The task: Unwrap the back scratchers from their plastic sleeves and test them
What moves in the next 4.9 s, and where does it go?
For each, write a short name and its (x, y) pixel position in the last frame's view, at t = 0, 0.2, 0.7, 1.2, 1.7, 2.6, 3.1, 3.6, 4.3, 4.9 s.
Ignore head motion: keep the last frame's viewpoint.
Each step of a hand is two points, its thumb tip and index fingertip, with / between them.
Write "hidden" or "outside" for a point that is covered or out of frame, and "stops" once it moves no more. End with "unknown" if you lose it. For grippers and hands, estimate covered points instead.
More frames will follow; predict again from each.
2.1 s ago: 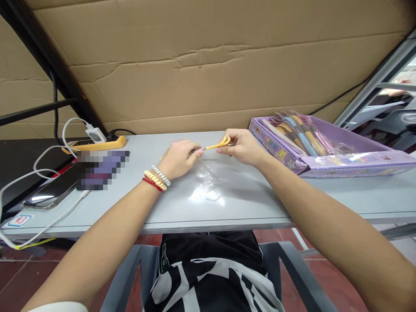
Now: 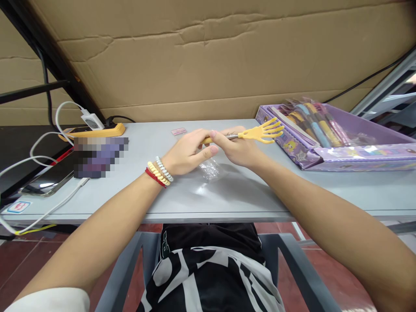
yellow telescopic back scratcher: (234, 136) (229, 141) (226, 149) (225, 153) (218, 134) (234, 119) (246, 109) (247, 96) (267, 95) (267, 94)
yellow handle grip: (206, 140) (204, 147) (201, 150) (198, 152) (198, 145) (207, 140) (201, 138) (212, 128) (221, 138) (222, 135)
left hand: (220, 148)/(214, 147) (222, 147)/(212, 156) (219, 154)/(201, 163) (219, 164)/(190, 159) (218, 151)/(194, 153) (221, 144)/(200, 152) (212, 141)/(194, 150) (214, 128)/(211, 139) (240, 152)/(222, 145) (239, 144)/(220, 144)
right hand: (205, 134)/(221, 151) (202, 141)/(228, 151) (202, 144)/(228, 157) (205, 151)/(228, 161) (207, 140)/(211, 136) (238, 98)/(242, 110) (268, 74)/(267, 92) (239, 72)/(235, 102) (230, 83)/(240, 111) (226, 105)/(249, 111)

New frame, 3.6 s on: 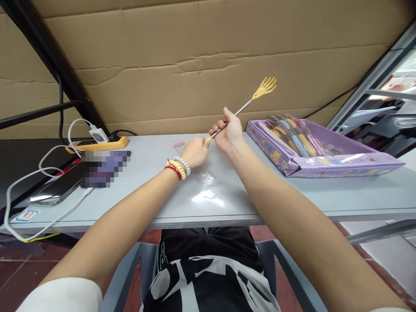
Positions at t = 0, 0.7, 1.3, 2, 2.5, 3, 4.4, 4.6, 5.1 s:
yellow telescopic back scratcher: (234, 115) (248, 116) (249, 114) (247, 114) (249, 116) (251, 114) (250, 111) (251, 109) (256, 110)
yellow handle grip: (207, 141) (214, 150) (215, 147) (216, 146) (214, 149) stops
left hand: (208, 141)/(206, 151) (231, 162)/(216, 156) (230, 155)/(214, 154) (237, 158)/(216, 152) (230, 161)/(221, 152) (231, 156)/(217, 153) (228, 157)/(220, 152) (231, 155)/(220, 155) (237, 155)/(216, 160)
right hand: (226, 97)/(225, 120) (219, 106)/(229, 127) (217, 122)/(236, 127) (230, 112)/(238, 124) (218, 116)/(232, 131) (217, 127)/(236, 130) (216, 126)/(237, 130) (217, 127)/(238, 129) (222, 124)/(242, 129)

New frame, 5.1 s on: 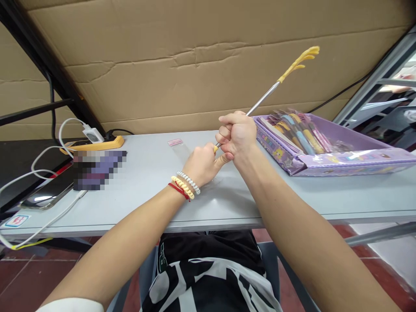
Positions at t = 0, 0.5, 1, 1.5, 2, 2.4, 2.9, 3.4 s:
yellow telescopic back scratcher: (258, 104) (252, 108) (262, 106) (271, 106) (274, 101) (269, 110) (272, 109) (276, 108)
yellow handle grip: (214, 149) (213, 151) (213, 153) (212, 155) (196, 173) (210, 153) (191, 176) hidden
left hand: (237, 154)/(215, 159) (231, 157)/(217, 155) (239, 153)/(214, 156) (228, 153)/(213, 160) (225, 153)/(216, 163) (225, 147)/(213, 160) (225, 151)/(226, 159) (222, 152)/(214, 159)
right hand: (220, 120)/(242, 125) (217, 120)/(237, 128) (227, 113)/(245, 122) (248, 104)/(259, 120) (259, 92)/(263, 118) (253, 102)/(262, 121) (266, 92)/(272, 118) (271, 93)/(275, 117)

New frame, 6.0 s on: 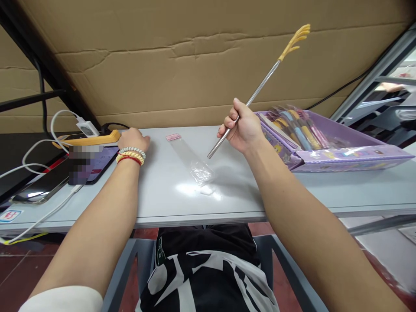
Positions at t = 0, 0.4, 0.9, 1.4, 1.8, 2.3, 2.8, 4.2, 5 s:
yellow telescopic back scratcher: (259, 90) (256, 86) (240, 127) (225, 131) (209, 132) (162, 138) (154, 138) (138, 139) (131, 145)
right hand: (232, 91)/(236, 117) (220, 98)/(221, 122) (298, 85)/(273, 110) (249, 89)/(238, 123) (216, 103)/(211, 129) (199, 120)/(200, 128) (185, 136)/(192, 142) (179, 159)/(187, 161) (181, 161)/(186, 161)

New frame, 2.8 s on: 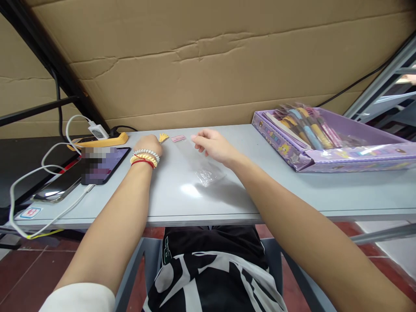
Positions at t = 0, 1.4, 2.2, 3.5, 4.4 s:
yellow telescopic back scratcher: (160, 140) (144, 140) (138, 147) stops
clear plastic sleeve: (199, 166) (198, 165) (203, 171) (214, 201) (209, 221)
small pink label card: (178, 139) (178, 139) (180, 137) (204, 150) (207, 157)
left hand: (157, 148)/(154, 145) (145, 145)/(136, 142) (175, 137)/(172, 136) (205, 159)/(202, 144) (208, 171)/(211, 152)
right hand: (190, 137)/(197, 143) (184, 160)/(192, 162) (186, 161)/(191, 161) (210, 156)/(208, 153) (213, 157)/(203, 143)

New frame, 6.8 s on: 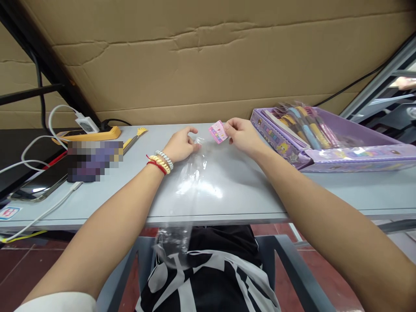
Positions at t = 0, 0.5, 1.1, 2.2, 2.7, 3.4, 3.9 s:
clear plastic sleeve: (184, 199) (196, 195) (197, 190) (214, 164) (238, 150) (256, 148) (262, 157)
small pink label card: (218, 132) (210, 141) (185, 125) (187, 134) (189, 135) (190, 138) (198, 141)
left hand: (200, 149)/(198, 135) (205, 136)/(204, 136) (183, 126)/(183, 126) (186, 134)/(186, 134) (189, 135)/(189, 137) (189, 138)/(190, 140) (199, 141)/(196, 145)
right hand: (222, 128)/(225, 133) (215, 135)/(219, 140) (199, 155)/(200, 148) (203, 181)/(201, 151) (228, 161)/(224, 150) (233, 148)/(242, 144) (222, 146)/(228, 133)

